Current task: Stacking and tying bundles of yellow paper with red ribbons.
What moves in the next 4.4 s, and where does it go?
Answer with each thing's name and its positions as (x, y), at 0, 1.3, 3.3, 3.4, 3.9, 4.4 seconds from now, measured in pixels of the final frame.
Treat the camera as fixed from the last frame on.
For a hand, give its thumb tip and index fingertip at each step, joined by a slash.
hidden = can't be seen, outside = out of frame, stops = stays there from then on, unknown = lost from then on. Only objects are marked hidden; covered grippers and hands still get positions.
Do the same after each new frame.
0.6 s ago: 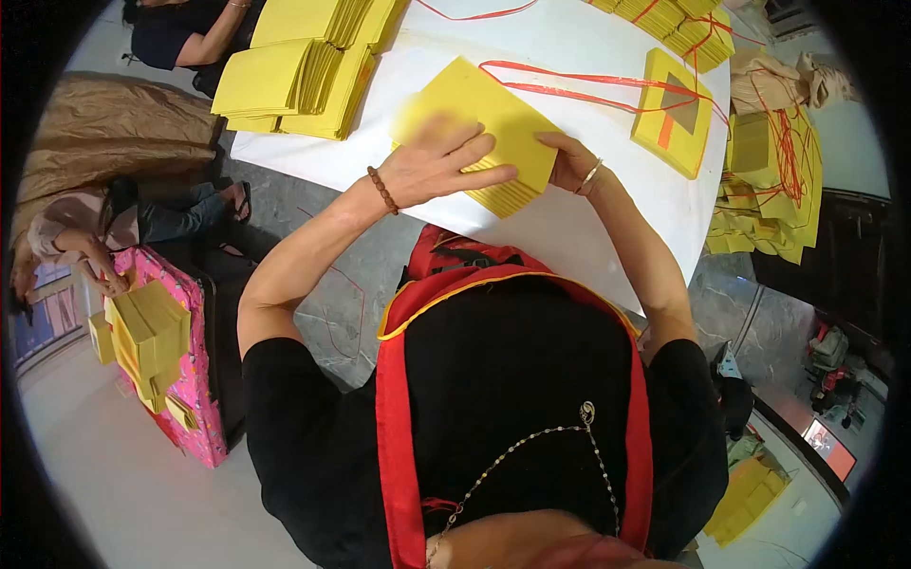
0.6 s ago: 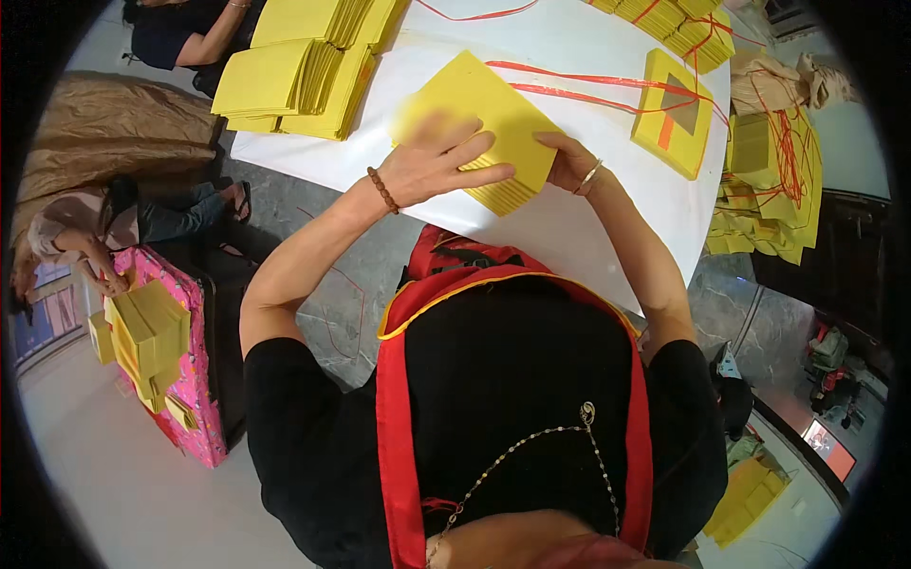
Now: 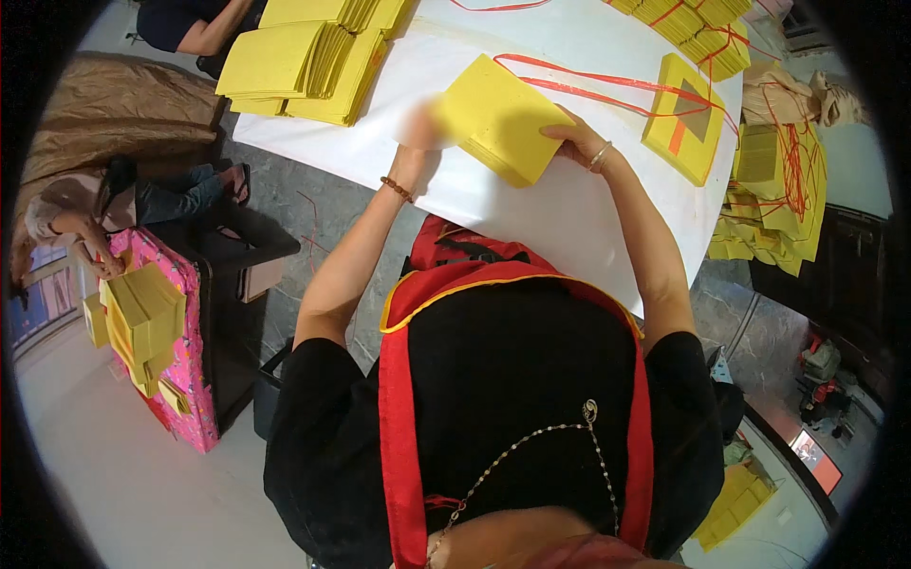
stack of folded yellow paper: (498, 119) (508, 138) stops
stack of folded yellow paper: (280, 61) (280, 61) (675, 236) (675, 242) (639, 221) (622, 218)
left hand: (427, 112)/(433, 104) (284, 99)/(271, 89) (641, 259)/(667, 134) (640, 262)/(661, 148) (604, 254)/(615, 165) (591, 258)/(606, 203)
right hand: (544, 126)/(532, 108) (566, 62)/(560, 53) (699, 275)/(718, 204) (701, 276)/(725, 207) (602, 271)/(614, 220) (596, 257)/(622, 198)

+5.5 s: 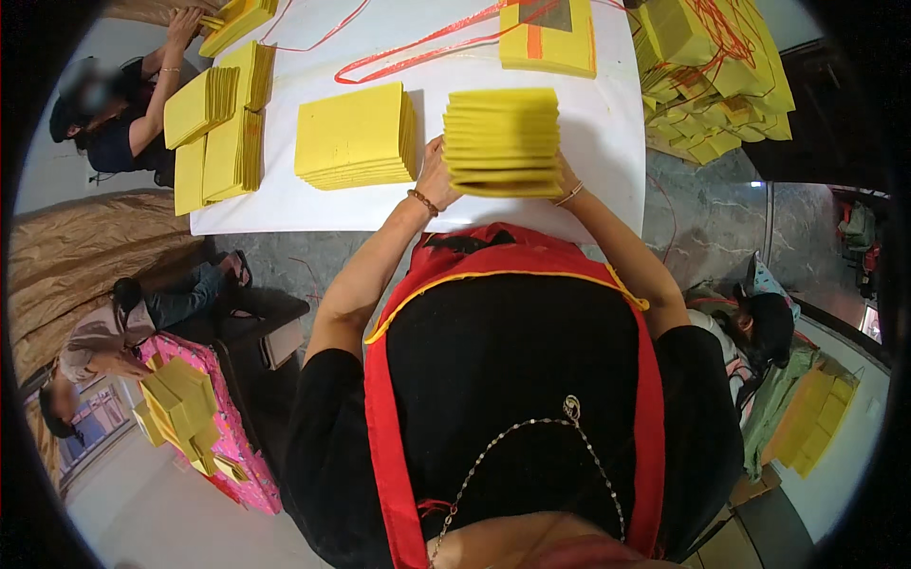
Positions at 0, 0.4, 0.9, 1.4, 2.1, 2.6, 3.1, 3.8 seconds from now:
stack of folded yellow paper: (501, 142) (518, 123) (529, 149) (525, 139) (526, 138) (535, 139) (541, 138) (517, 129)
left hand: (483, 178)/(481, 153) (490, 199)/(435, 79) (500, 181)/(476, 111) (496, 182)/(472, 115) (498, 181)/(486, 131) (495, 170)/(454, 71) (533, 164)/(527, 82) (512, 200)/(508, 152)
right hand: (507, 173)/(516, 132) (561, 166)/(563, 107) (576, 171)/(595, 85) (544, 199)/(588, 113) (545, 178)/(558, 128) (559, 177)/(571, 127) (557, 174)/(573, 105) (528, 203)/(563, 103)

